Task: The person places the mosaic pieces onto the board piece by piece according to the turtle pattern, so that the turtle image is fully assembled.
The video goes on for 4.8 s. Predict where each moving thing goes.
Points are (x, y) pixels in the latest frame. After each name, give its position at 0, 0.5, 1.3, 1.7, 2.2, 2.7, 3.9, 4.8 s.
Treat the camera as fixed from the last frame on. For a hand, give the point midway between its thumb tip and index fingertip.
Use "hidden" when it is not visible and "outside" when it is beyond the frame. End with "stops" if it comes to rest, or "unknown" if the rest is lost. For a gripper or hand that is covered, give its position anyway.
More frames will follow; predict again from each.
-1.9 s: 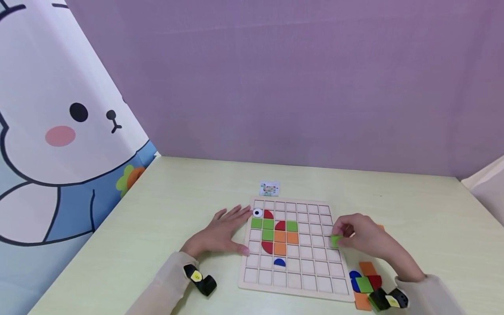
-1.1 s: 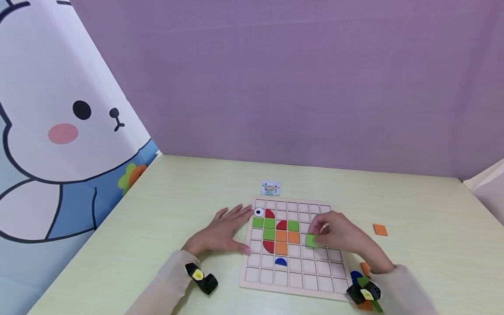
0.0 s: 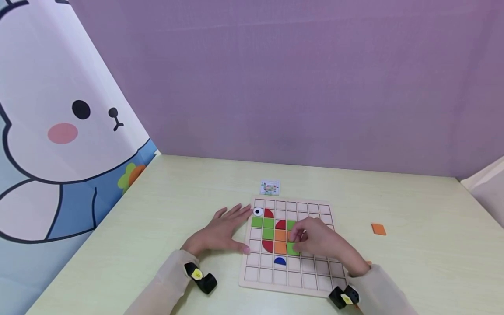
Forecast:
orange square tile: (379, 229) (379, 229) (379, 229) (379, 229) (379, 229) (379, 229) (379, 228) (362, 227)
right hand: (291, 247) (291, 248) (290, 248) (291, 247) (302, 244) (331, 243) (374, 229) (358, 230)

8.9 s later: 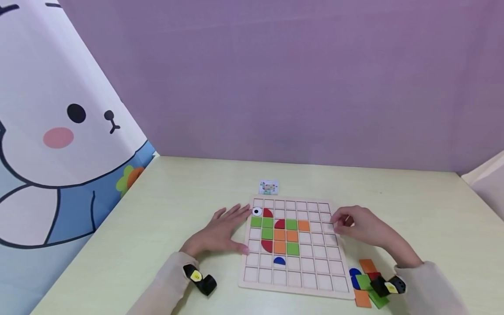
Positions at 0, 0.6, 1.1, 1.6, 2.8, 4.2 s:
green square tile: (364, 282) (364, 282) (364, 282) (362, 276) (350, 243) (309, 236)
blue semicircle tile: (354, 271) (354, 271) (354, 271) (353, 266) (349, 256) (349, 256)
right hand: (331, 228) (356, 253) (360, 274) (359, 277) (349, 244) (306, 233)

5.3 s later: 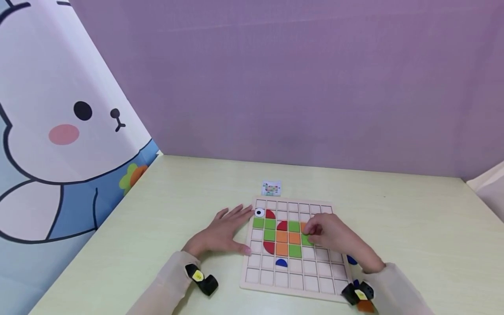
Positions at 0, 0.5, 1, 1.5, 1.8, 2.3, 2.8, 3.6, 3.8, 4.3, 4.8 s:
orange square tile: (371, 259) (371, 259) (371, 259) (371, 259) (371, 259) (371, 259) (372, 258) (367, 258) (363, 255) (351, 244) (332, 242)
right hand: (304, 237) (304, 237) (306, 236) (325, 235) (344, 240) (365, 251) (370, 258) (366, 260) (363, 257) (349, 245) (327, 241)

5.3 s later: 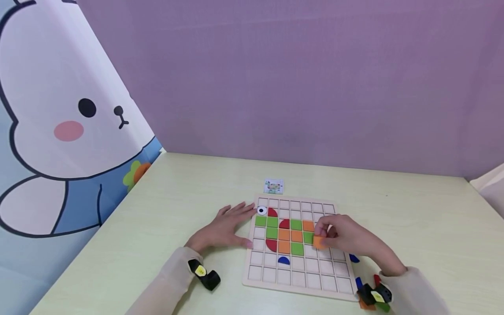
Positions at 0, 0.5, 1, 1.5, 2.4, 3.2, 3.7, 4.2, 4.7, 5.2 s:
orange square tile: (320, 242) (312, 247) stops
orange square tile: (366, 305) (366, 305) (366, 305) (366, 305) (366, 305) (366, 305) (366, 305) (364, 297) (362, 283) (355, 256)
blue semicircle tile: (354, 258) (354, 258) (354, 258) (354, 258) (354, 258) (354, 258) (354, 258) (354, 258) (354, 258) (347, 240)
blue semicircle tile: (359, 283) (359, 283) (359, 283) (359, 283) (359, 283) (359, 283) (359, 283) (359, 283) (358, 272) (352, 247)
right hand: (316, 241) (308, 245) (308, 247) (307, 249) (307, 248) (334, 238) (352, 257) (351, 276) (351, 273) (350, 257)

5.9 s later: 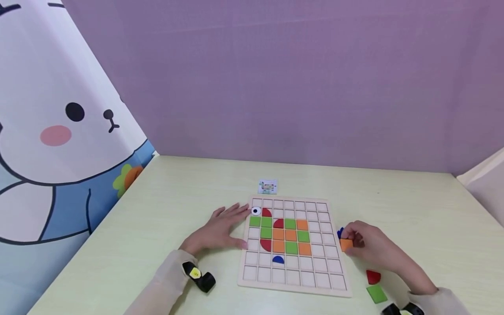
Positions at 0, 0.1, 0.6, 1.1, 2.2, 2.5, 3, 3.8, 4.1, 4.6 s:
orange square tile: (346, 245) (346, 245) (346, 243) (343, 237) (317, 236) stops
right hand: (343, 247) (344, 246) (342, 244) (340, 238) (314, 236) (314, 236) (315, 238) (341, 244) (357, 256) (369, 283)

